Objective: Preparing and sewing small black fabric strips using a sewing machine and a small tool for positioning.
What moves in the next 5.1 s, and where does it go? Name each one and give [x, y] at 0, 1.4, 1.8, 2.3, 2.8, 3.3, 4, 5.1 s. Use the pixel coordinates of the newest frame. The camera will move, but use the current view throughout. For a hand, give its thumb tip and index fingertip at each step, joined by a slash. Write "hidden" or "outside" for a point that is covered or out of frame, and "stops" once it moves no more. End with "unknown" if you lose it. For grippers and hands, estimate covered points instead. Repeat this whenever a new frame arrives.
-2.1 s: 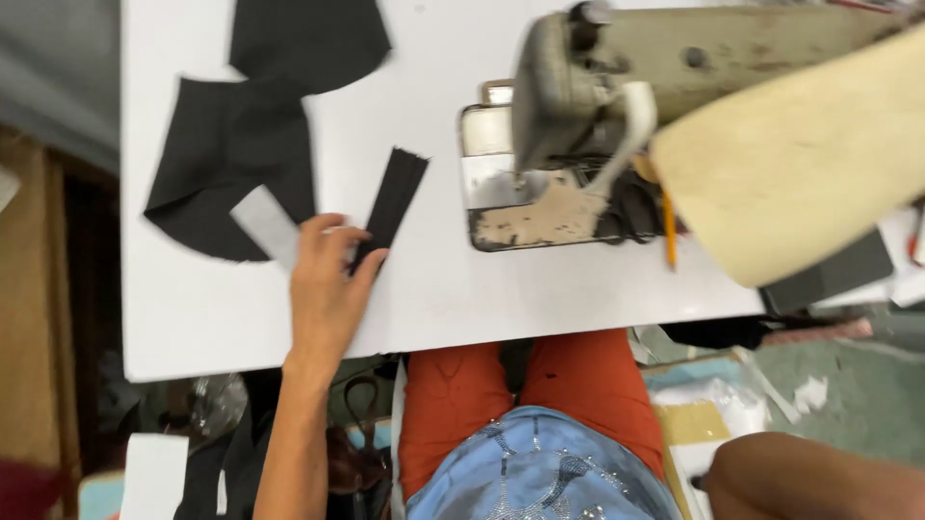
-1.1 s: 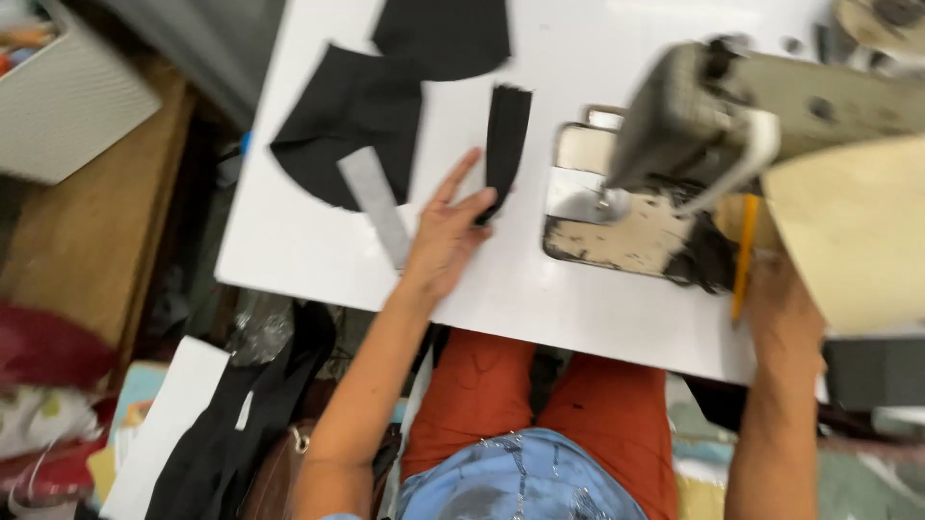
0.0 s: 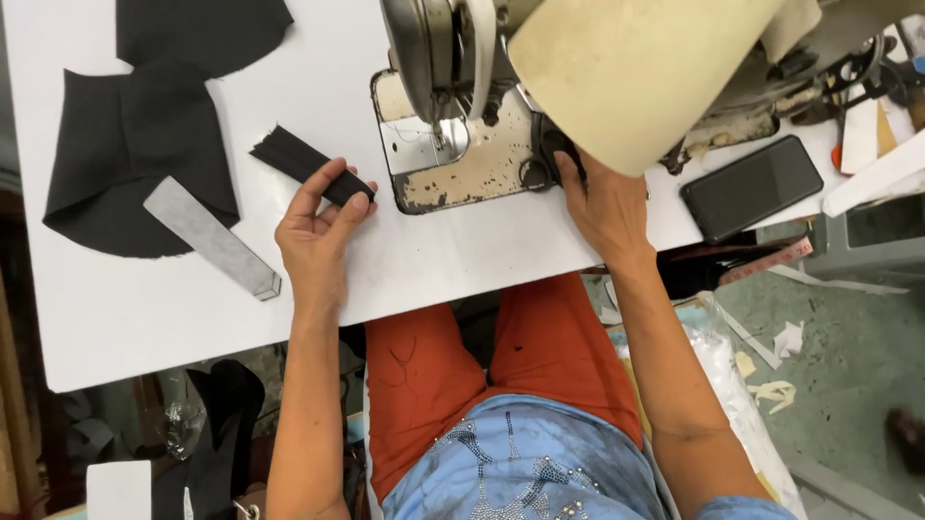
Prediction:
black fabric strip with grey backing: [311, 165] [297, 187] [298, 184] [296, 184] [289, 183] [291, 183] stops
black and yellow screwdriver: hidden [426, 273] [413, 280] [411, 278] [414, 279] [408, 277] stops
left hand: [368, 196]/[342, 165] [326, 207]/[338, 181] [332, 204]/[333, 179] [331, 204]/[330, 179] [324, 207]/[335, 182] [324, 208]/[335, 184] [335, 207]/[331, 181] [346, 213]/[325, 178]
right hand: [562, 150]/[570, 134] [425, 283]/[407, 253] [405, 274]/[388, 249] [404, 271]/[387, 247] [407, 274]/[392, 248] [400, 273]/[384, 248] stops

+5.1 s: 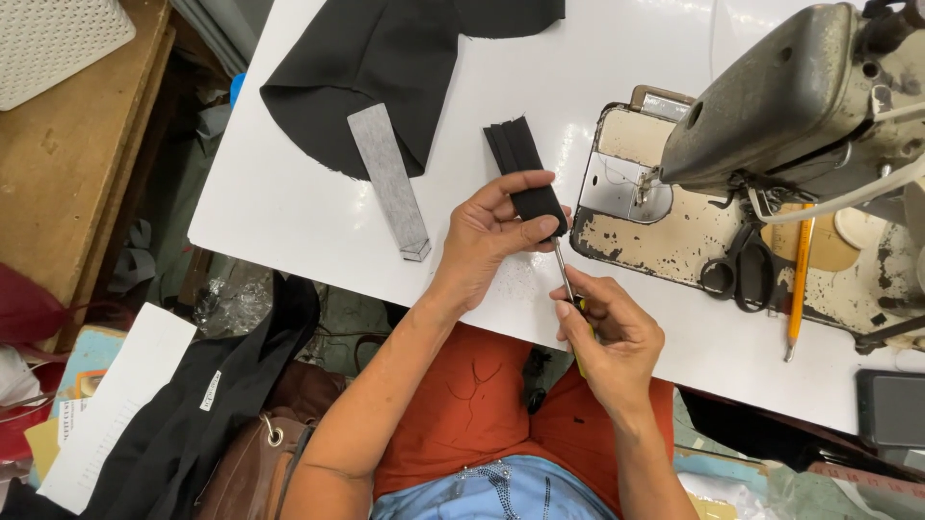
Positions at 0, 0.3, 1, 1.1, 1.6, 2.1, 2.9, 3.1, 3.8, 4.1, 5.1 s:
black fabric strip with grey backing: [526, 175] [530, 182] [548, 202] [550, 196] [564, 196] [558, 199] [566, 193] [559, 207] [537, 187] [540, 190] [611, 215]
black and yellow screwdriver: [574, 306] [574, 311] [573, 330] [578, 327] [582, 330] [586, 328] [596, 326] [596, 330] [587, 315] [581, 313] [595, 363]
left hand: [560, 225]/[552, 180] [563, 231]/[535, 178] [562, 247]/[530, 212] [569, 244]/[535, 208] [577, 247]/[555, 223] [583, 240]/[602, 233] [604, 249]/[609, 244] [597, 253]/[603, 249] [591, 251]/[563, 234] [579, 259]/[564, 246] [569, 271]/[580, 265]
right hand: [560, 305]/[569, 270] [562, 307]/[570, 273] [565, 325]/[572, 290] [569, 322]/[575, 287] [573, 323]/[581, 285] [578, 325]/[584, 287] [586, 322]/[594, 286] [589, 326]/[595, 290] [580, 303]/[591, 252] [579, 303]/[586, 250] [589, 323]/[583, 268]

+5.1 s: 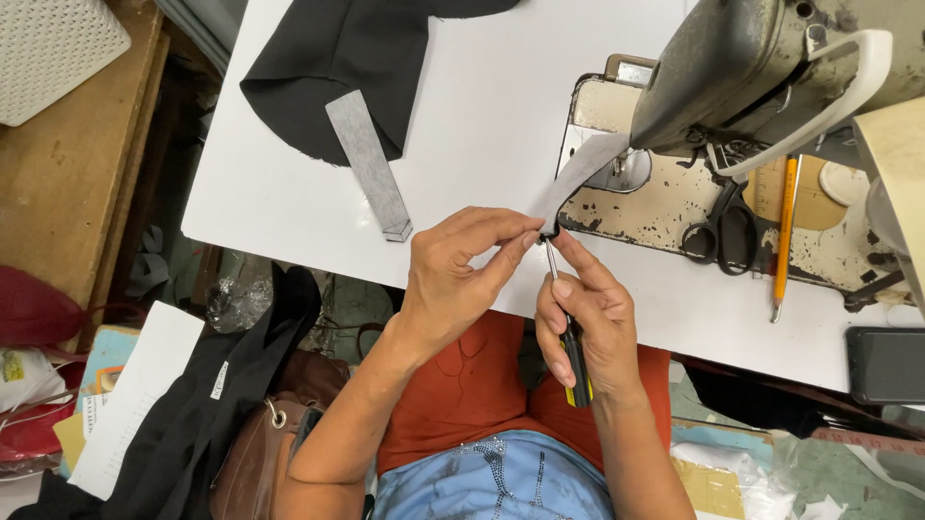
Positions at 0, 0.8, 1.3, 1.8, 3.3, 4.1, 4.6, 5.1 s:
black fabric strip with grey backing: [572, 176] [579, 192] [555, 249] [530, 229] [516, 203] [506, 184] [487, 162] [506, 193]
left hand: [532, 233]/[541, 227] [539, 248]/[545, 248] [530, 263]/[521, 225] [505, 224]/[539, 262] [559, 265]/[553, 250] [564, 260]/[557, 238] [547, 238]/[541, 215] [547, 223]/[564, 226]
right hand: [560, 286]/[551, 232] [560, 299]/[561, 248] [553, 302]/[526, 265] [562, 319]/[527, 274] [557, 298]/[568, 252] [564, 303]/[579, 260] [562, 328]/[565, 289] [561, 324]/[569, 289]

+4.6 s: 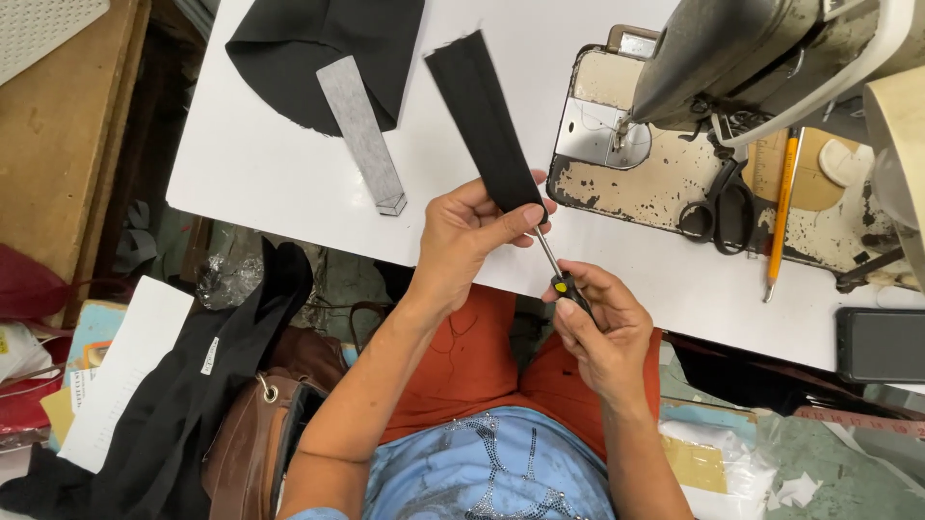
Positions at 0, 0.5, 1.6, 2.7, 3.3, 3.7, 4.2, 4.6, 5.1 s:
black fabric strip with grey backing: [486, 130] [505, 162] [489, 173] [521, 167] [506, 154] [513, 163] [510, 175] [510, 175] [520, 181]
left hand: [546, 210]/[540, 187] [546, 194]/[563, 199] [531, 210]/[540, 200] [559, 217]/[574, 221] [551, 224]/[557, 213] [554, 234]/[560, 219] [533, 208]/[556, 198] [545, 219]/[554, 202] [557, 229]/[556, 224]

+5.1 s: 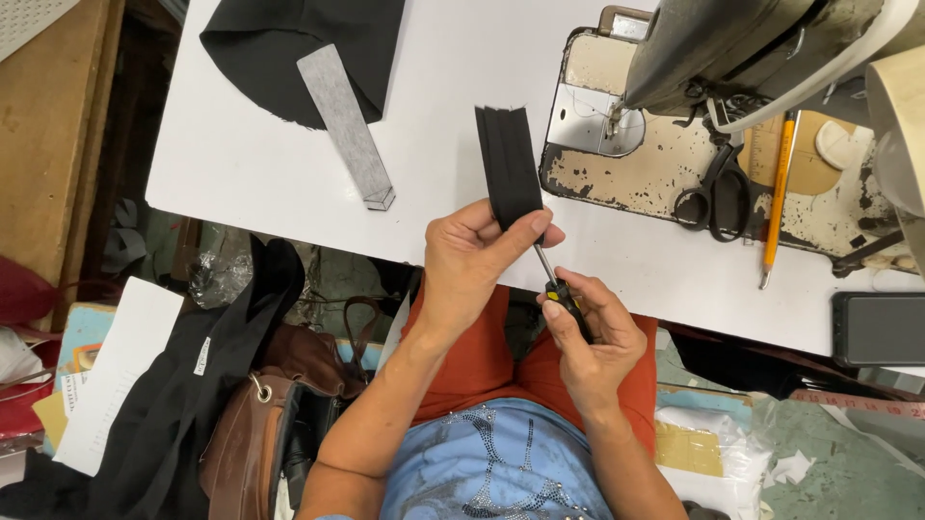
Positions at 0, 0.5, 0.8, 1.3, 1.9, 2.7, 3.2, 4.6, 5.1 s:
black fabric strip with grey backing: [509, 170] [495, 177] [498, 171] [505, 172] [530, 171] [522, 174] [534, 187] [531, 219] [499, 206]
black and yellow screwdriver: [558, 293] [541, 305] [530, 301] [555, 283] [544, 308] [533, 322] [558, 316] [553, 330] [544, 301]
left hand: [547, 220]/[546, 215] [540, 234]/[539, 221] [536, 226]/[536, 222] [536, 232]/[537, 224] [523, 228]/[529, 205] [526, 246]/[527, 237] [520, 220]/[522, 207] [557, 246]/[556, 271] [535, 231]/[532, 205]
right hand: [547, 298]/[564, 268] [532, 311]/[545, 279] [528, 305]/[562, 253] [545, 277]/[550, 220] [543, 279]/[532, 226] [535, 289]/[537, 230] [557, 280]/[555, 228] [553, 292]/[527, 304] [535, 316]/[536, 261]

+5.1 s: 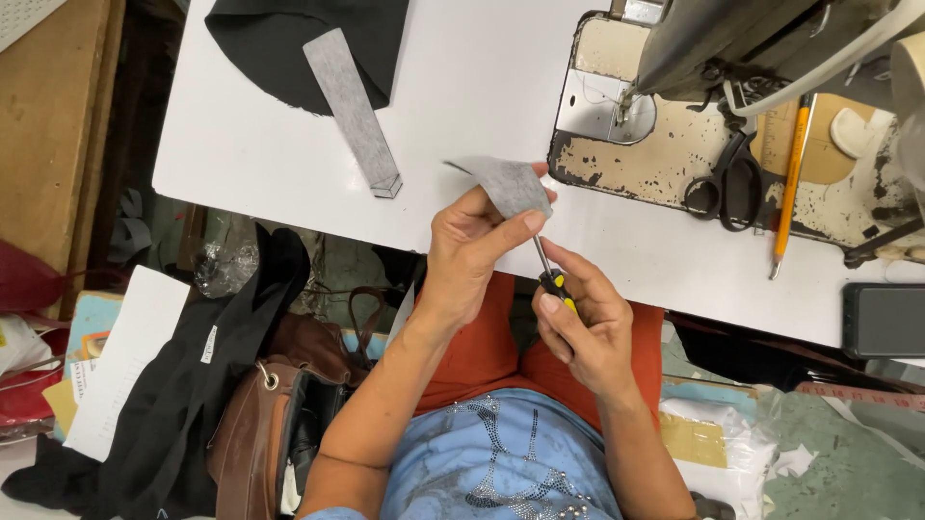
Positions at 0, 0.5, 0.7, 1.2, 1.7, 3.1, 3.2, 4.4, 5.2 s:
black fabric strip with grey backing: [512, 188] [522, 182] [527, 183] [514, 181] [521, 164] [514, 157] [522, 170] [549, 188] [530, 200]
left hand: [548, 213]/[545, 187] [546, 189]/[570, 193] [556, 199]/[572, 203] [556, 223]/[574, 231] [554, 214]/[572, 191] [574, 233]/[576, 208] [579, 236]/[575, 215] [577, 236]/[578, 228] [573, 259]/[554, 223]
right hand: [545, 301]/[547, 245] [551, 295]/[553, 245] [550, 297]/[555, 245] [548, 303]/[551, 264] [554, 301]/[554, 267] [556, 303]/[558, 268] [558, 305]/[561, 270] [556, 307]/[562, 277] [555, 307]/[568, 280]

